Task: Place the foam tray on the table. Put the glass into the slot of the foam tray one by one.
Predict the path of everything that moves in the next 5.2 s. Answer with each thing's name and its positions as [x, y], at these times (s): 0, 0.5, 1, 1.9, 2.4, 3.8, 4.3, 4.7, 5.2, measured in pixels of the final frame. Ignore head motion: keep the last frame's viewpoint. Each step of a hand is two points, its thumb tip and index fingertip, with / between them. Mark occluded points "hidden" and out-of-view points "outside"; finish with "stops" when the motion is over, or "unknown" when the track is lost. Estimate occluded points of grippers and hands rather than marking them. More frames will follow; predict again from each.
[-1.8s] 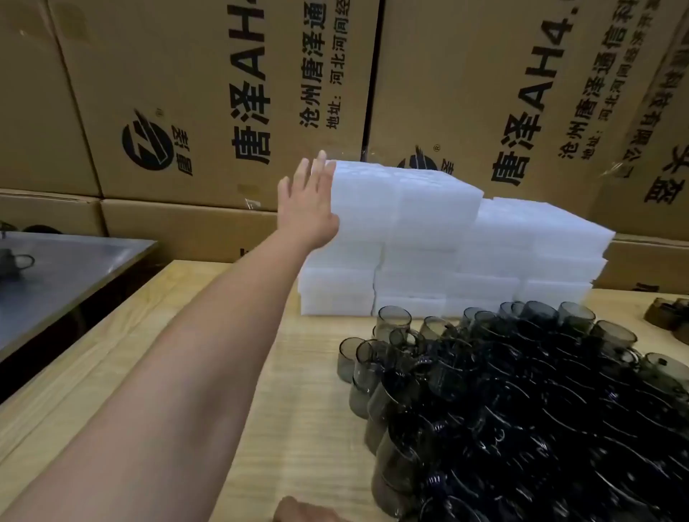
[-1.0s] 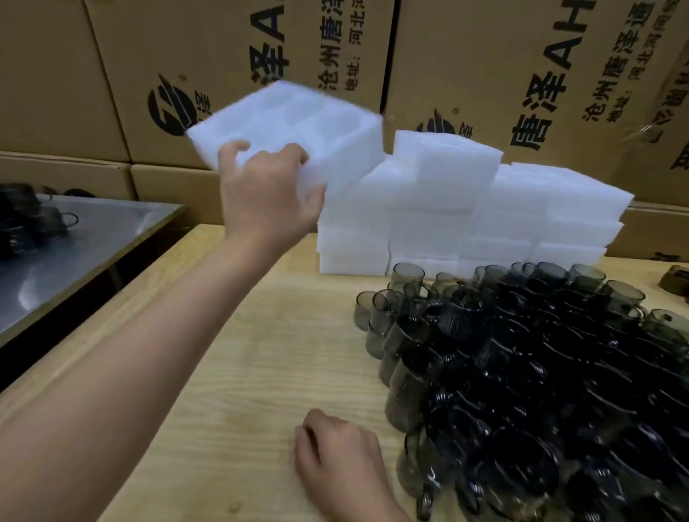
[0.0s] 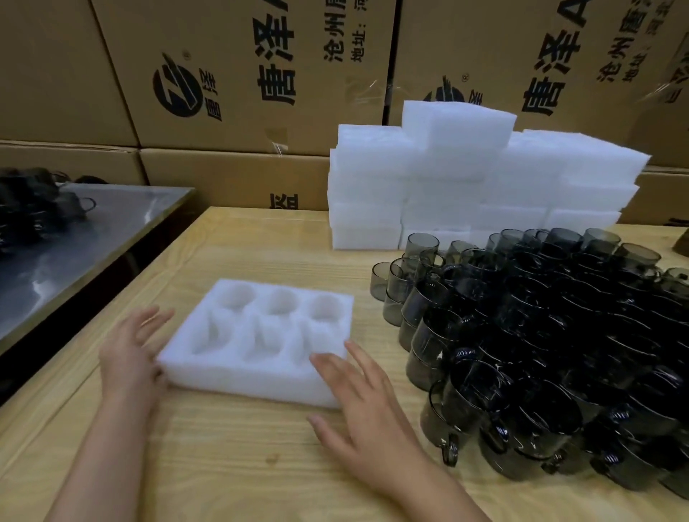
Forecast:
white foam tray with six slots: [262, 339] [304, 366] [313, 368] [311, 372] [302, 374] stops
smoky glass cup with handle: hidden hidden hidden [440, 240] [330, 311] [263, 315] [269, 323] [265, 327] [267, 330]
left hand: [141, 311]/[158, 309] [245, 307]/[251, 288] [253, 329]/[258, 292] [233, 315]/[251, 289] [262, 322]/[260, 278] [277, 339]/[268, 282] [275, 341]/[278, 293] [285, 327]/[279, 303] [265, 321]/[277, 304]
right hand: [309, 412]/[310, 353] [362, 417]/[370, 423] [454, 243]/[479, 229] [453, 252]/[451, 247] [352, 348]/[337, 334] [333, 343]/[335, 337] [333, 345]/[334, 342] stops

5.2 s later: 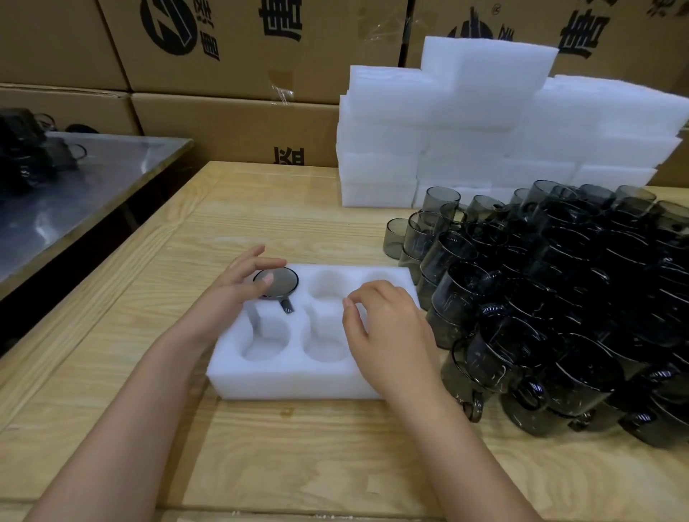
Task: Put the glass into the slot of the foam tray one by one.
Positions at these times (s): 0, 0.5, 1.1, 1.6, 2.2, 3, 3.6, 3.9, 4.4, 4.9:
white foam tray with six slots: [319, 329] [330, 336] [331, 335] [327, 334] [329, 334] [334, 333] stops
smoky glass cup with handle: hidden hidden [552, 236] [335, 272] [330, 281] [331, 290] stops
smoky glass cup with handle: [445, 255] [445, 255] [445, 255] [445, 255] [445, 255] [445, 255] [444, 253] [379, 231] [353, 258] [340, 280]
left hand: [274, 275]/[287, 257] [264, 279]/[272, 250] [263, 286]/[270, 260] [263, 286]/[271, 261] [266, 285]/[271, 262] [261, 285]/[271, 261] [265, 283]/[272, 261] [262, 285]/[271, 261] [281, 274]/[278, 236] [358, 313]/[334, 269]
right hand: [349, 298]/[349, 299] [488, 211]/[494, 194] [539, 241]/[555, 239] [319, 261]/[347, 218] [307, 290]/[333, 258] [327, 271]/[353, 242] [444, 259]/[440, 253] [385, 245]/[386, 232] [352, 277]/[353, 272] [352, 268]/[357, 242]

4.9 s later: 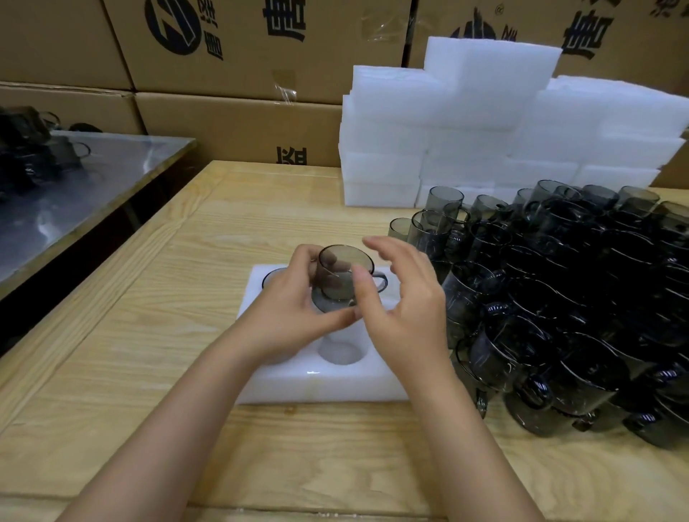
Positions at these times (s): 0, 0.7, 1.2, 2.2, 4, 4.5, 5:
white foam tray with six slots: [340, 334] [327, 337] [309, 344] [304, 346] [309, 325] stops
smoky glass cup with handle: [344, 278] [384, 272] [374, 284] [365, 299] [375, 283] stops
smoky glass cup with handle: [510, 350] [510, 350] [510, 350] [510, 350] [395, 236] [309, 272] [306, 276]
left hand: [362, 311]/[338, 268] [340, 349]/[348, 303] [328, 343]/[328, 313] [336, 340]/[373, 271] [372, 254]/[376, 249] [294, 286]/[298, 271] [322, 292]/[292, 280]
right hand: [357, 265]/[361, 240] [365, 265]/[391, 230] [351, 278]/[376, 246] [346, 306]/[371, 262] [346, 327]/[359, 325] [339, 295]/[334, 255] [328, 290]/[341, 242]

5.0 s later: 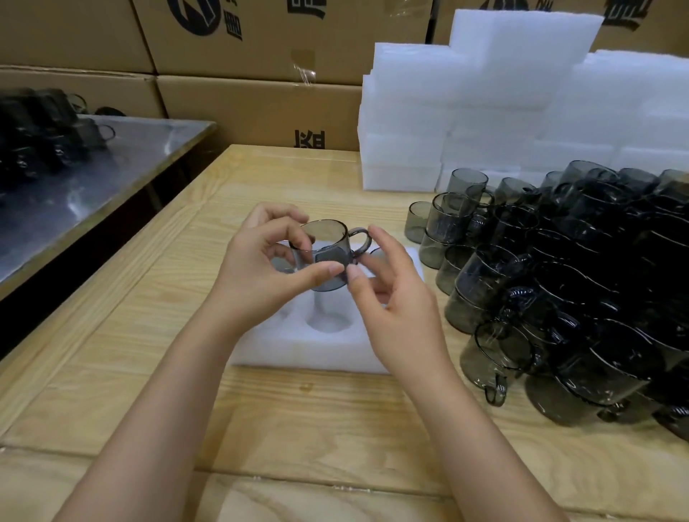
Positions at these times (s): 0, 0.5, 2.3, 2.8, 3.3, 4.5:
smoky glass cup with handle: [324, 254] [351, 266] [259, 306] [268, 301] [283, 296] [283, 296]
smoky glass cup with handle: [490, 274] [490, 274] [490, 274] [490, 274] [490, 274] [360, 267]
left hand: [340, 270]/[310, 258] [291, 259]/[319, 224] unknown
right hand: [345, 268]/[360, 221] [314, 268]/[345, 221] [192, 232]/[241, 199] [192, 275]/[232, 243] [307, 236]/[333, 208] [368, 293]/[375, 289]

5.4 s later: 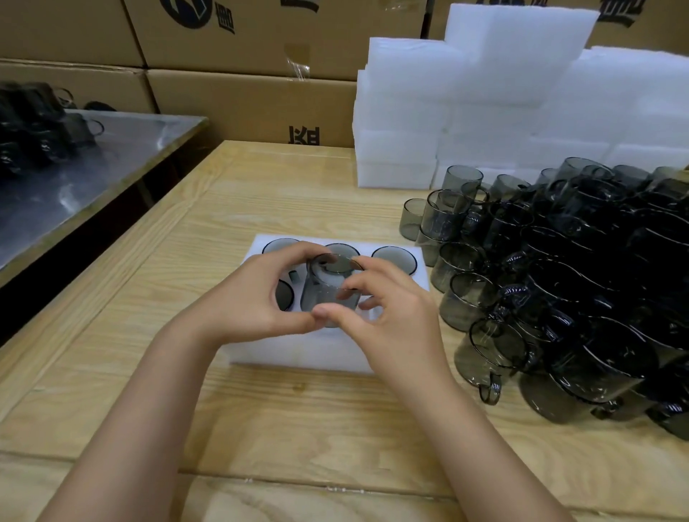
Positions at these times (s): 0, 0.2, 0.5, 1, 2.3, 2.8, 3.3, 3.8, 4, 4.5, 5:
smoky glass cup with handle: [331, 285] [331, 286] [332, 290] [330, 297] [333, 306] stops
smoky glass cup with handle: hidden hidden hidden hidden hidden [543, 300] [511, 292] [373, 258] [382, 264] [365, 288] [403, 290]
left hand: [331, 316]/[342, 259] [333, 323]/[343, 255] [332, 332]/[339, 261] [327, 300]/[343, 263] [302, 240]/[312, 231] [245, 238]/[255, 229] [247, 238]/[254, 227] [343, 279]/[344, 238] [356, 290]/[366, 268] [329, 264]/[341, 254] [347, 298]/[372, 261]
right hand: [314, 305]/[333, 298] [315, 308]/[338, 308] [316, 312]/[327, 275] [309, 320]/[314, 262] [379, 251]/[388, 236] [508, 289]/[551, 279] [501, 274]/[498, 275] [375, 254]/[375, 253] [381, 262]/[378, 262] [334, 323]/[346, 271] [383, 292]/[393, 243]

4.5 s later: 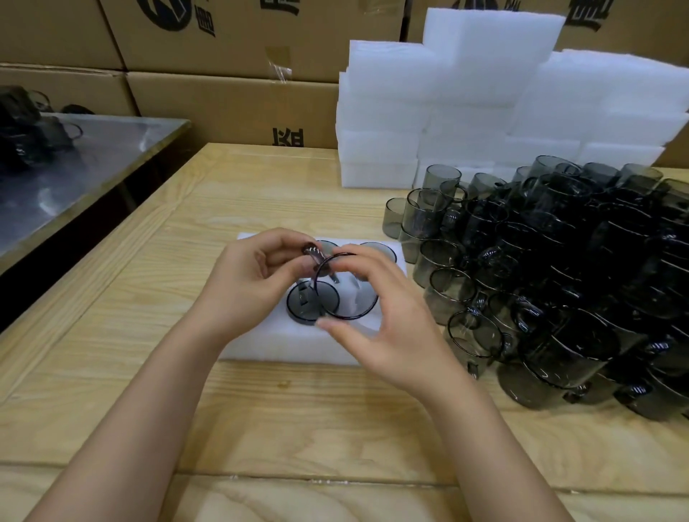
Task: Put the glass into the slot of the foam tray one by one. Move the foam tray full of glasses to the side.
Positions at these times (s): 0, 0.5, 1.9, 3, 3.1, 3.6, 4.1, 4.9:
white foam tray with six slots: [312, 298] [312, 298] [312, 298] [309, 299] [310, 299] [286, 256] [237, 170] hidden
smoky glass cup with handle: [346, 284] [383, 286] [373, 304] stops
left hand: [310, 262]/[321, 252] [329, 295]/[352, 258] [342, 318]/[342, 239] [317, 294]/[330, 229] [312, 291]/[325, 246] [335, 314]/[335, 277] [266, 202]/[265, 170] unknown
right hand: [315, 319]/[326, 268] [363, 288]/[372, 241] [337, 220]/[350, 203] [362, 251]/[353, 243] [381, 277]/[368, 263] [362, 289]/[362, 256] [317, 317]/[316, 287] unknown

